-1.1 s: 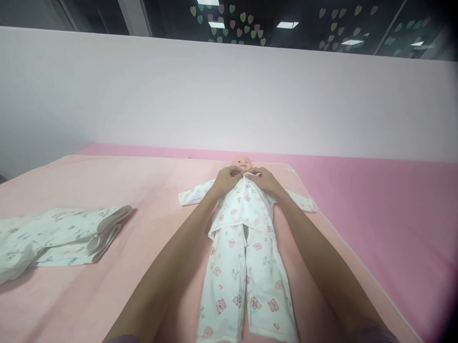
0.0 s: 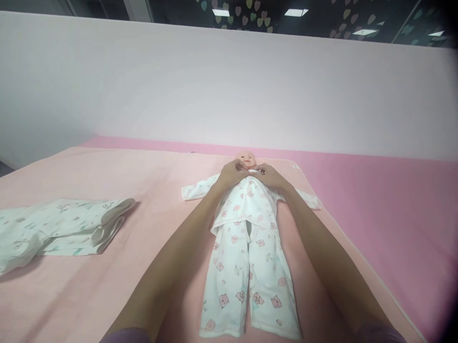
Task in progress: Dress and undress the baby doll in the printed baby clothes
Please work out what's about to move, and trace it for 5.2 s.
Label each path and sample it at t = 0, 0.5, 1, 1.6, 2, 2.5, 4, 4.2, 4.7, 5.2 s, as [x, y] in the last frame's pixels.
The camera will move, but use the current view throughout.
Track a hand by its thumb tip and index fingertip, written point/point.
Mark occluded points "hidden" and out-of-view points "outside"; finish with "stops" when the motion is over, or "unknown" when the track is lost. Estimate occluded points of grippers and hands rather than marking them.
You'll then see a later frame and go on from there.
left hand: [250, 174]/[246, 170] [246, 171]/[247, 170] [248, 169]/[250, 169] [248, 167]/[250, 170] [251, 173]/[250, 171] [249, 173]/[248, 169] [219, 236]/[222, 218] [217, 231]/[211, 228] [215, 241]/[207, 242] [218, 234]/[207, 242]
right hand: [249, 174]/[249, 173] [251, 172]/[250, 170] [250, 168]/[252, 168] [249, 169]/[253, 166] [250, 171]/[252, 167] [252, 171]/[252, 168] [281, 246]/[272, 223] [283, 241]/[280, 228] [287, 247]/[284, 240] [282, 245]/[285, 243]

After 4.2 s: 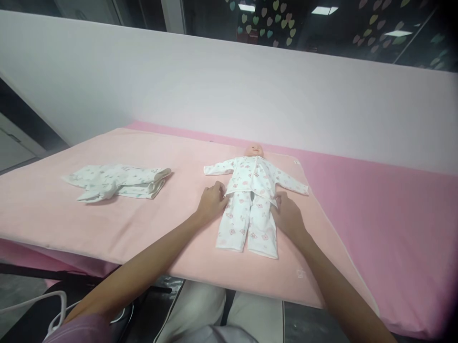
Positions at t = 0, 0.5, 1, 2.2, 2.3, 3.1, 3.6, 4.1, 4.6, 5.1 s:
left hand: [229, 196]/[225, 194] [226, 202]/[222, 201] [229, 197]/[222, 201] [216, 253]/[219, 249] [215, 256]/[218, 250] [247, 247]/[250, 246] [247, 250]/[249, 250] [248, 250]/[249, 250] [252, 227]/[251, 223] [256, 166]/[250, 173]
right hand: [274, 209]/[273, 200] [276, 213]/[275, 208] [273, 210]/[275, 209] [247, 255]/[241, 247] [248, 257]/[242, 251] [280, 260]/[278, 259] [280, 259]/[279, 259] [281, 260]/[279, 261] [303, 243]/[296, 249] [255, 169]/[260, 175]

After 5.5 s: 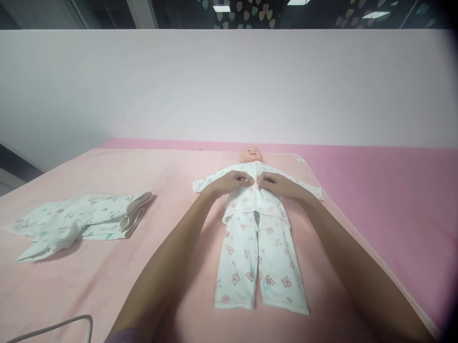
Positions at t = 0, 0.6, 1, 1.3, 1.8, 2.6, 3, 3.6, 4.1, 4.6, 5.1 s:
pink-print baby pants: [259, 258] [259, 258] [259, 258] [259, 258] [259, 258] [259, 258] [259, 258] [259, 258] [259, 258] [259, 258] [262, 244]
left hand: [255, 184]/[253, 186] [257, 183]/[257, 185] [256, 169]/[251, 175] [256, 169]/[246, 175] [254, 169]/[246, 176] [256, 165]/[247, 170] [255, 165]/[249, 170] unknown
right hand: [259, 183]/[260, 189] [259, 184]/[260, 189] [258, 168]/[262, 174] [257, 170]/[261, 175] [260, 172]/[258, 175] [255, 164]/[258, 166] [255, 163]/[259, 167] [263, 164]/[261, 163] [264, 213]/[262, 207] [330, 210]/[337, 214] [262, 177]/[267, 170]

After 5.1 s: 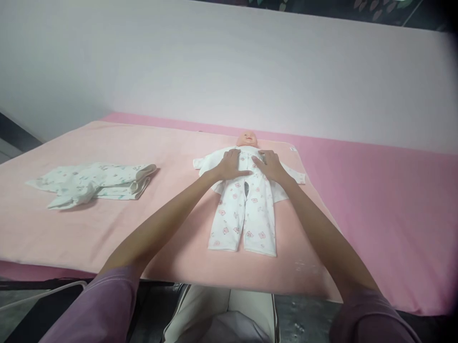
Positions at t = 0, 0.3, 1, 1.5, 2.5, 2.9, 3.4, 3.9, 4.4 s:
pink-print baby pants: [245, 203] [244, 208] [243, 224] [242, 233] [242, 238] [242, 242] [244, 286] outside hidden
left hand: [251, 173]/[243, 154] [250, 177]/[238, 165] [236, 211]/[230, 191] [230, 239]/[230, 204] [230, 249]/[227, 215] [228, 247]/[220, 230] [222, 289]/[223, 279] [282, 245]/[255, 184] [316, 96]/[275, 93]
right hand: [254, 158]/[258, 154] [252, 171]/[261, 171] [254, 209]/[259, 186] [257, 232]/[256, 194] [263, 255]/[261, 222] [265, 245]/[264, 237] [272, 288]/[271, 295] [326, 290]/[315, 215] [446, 80]/[427, 117]

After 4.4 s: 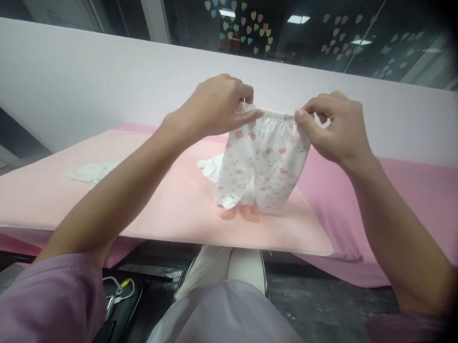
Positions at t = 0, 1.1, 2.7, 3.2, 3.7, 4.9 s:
baby doll: [239, 212] [239, 212] [239, 212] [238, 166] [240, 166] [241, 162]
pink-print baby shirt: [213, 168] [213, 168] [213, 168] [238, 161] [242, 160] [244, 168]
pink-print baby pants: [260, 159] [264, 169] [103, 213] stops
left hand: [262, 117]/[250, 115] [314, 95]/[282, 119] unknown
right hand: [295, 114]/[300, 124] [306, 99]/[324, 65] [230, 181]/[232, 180] [231, 158]/[231, 155] [226, 164]/[227, 158] [257, 166]/[255, 160]

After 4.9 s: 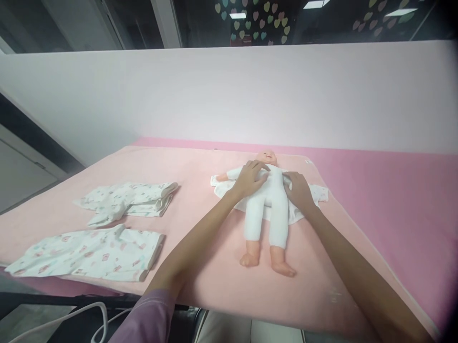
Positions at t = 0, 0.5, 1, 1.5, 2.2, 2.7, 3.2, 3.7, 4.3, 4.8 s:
baby doll: [269, 191] [267, 190] [265, 193] [260, 186] [262, 186] [319, 183] [422, 209] [421, 214] stops
left hand: [267, 176]/[269, 173] [286, 177]/[286, 170] [282, 175]/[278, 162] [272, 167]/[268, 157] [246, 171]/[240, 167] [284, 170]/[270, 167] [372, 187]/[355, 182] [323, 205]/[318, 201] [222, 194]/[215, 196] [258, 194]/[258, 193]
right hand: [286, 181]/[282, 173] [292, 185]/[290, 177] [298, 189]/[300, 182] [301, 191]/[303, 186] [288, 180]/[295, 176] [355, 167]/[365, 173] [445, 191]/outside unknown

